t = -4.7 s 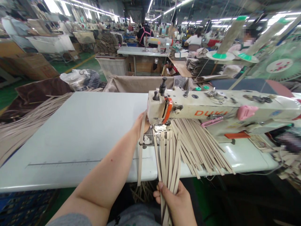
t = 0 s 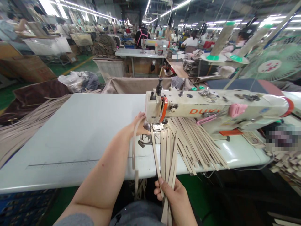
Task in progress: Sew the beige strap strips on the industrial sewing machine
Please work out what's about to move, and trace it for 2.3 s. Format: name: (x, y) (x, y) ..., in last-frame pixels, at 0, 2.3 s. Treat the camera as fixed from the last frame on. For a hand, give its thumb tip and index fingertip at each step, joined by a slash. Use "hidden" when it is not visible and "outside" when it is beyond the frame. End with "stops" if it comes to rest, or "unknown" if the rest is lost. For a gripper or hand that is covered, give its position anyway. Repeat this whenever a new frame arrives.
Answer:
right hand: (159, 175)/(160, 181) (162, 187)/(163, 194)

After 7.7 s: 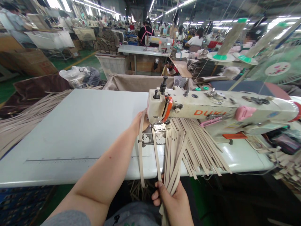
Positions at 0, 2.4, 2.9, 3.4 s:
right hand: (156, 175)/(160, 179) (166, 191)/(162, 190) (166, 192)/(162, 192) (163, 194)/(162, 192)

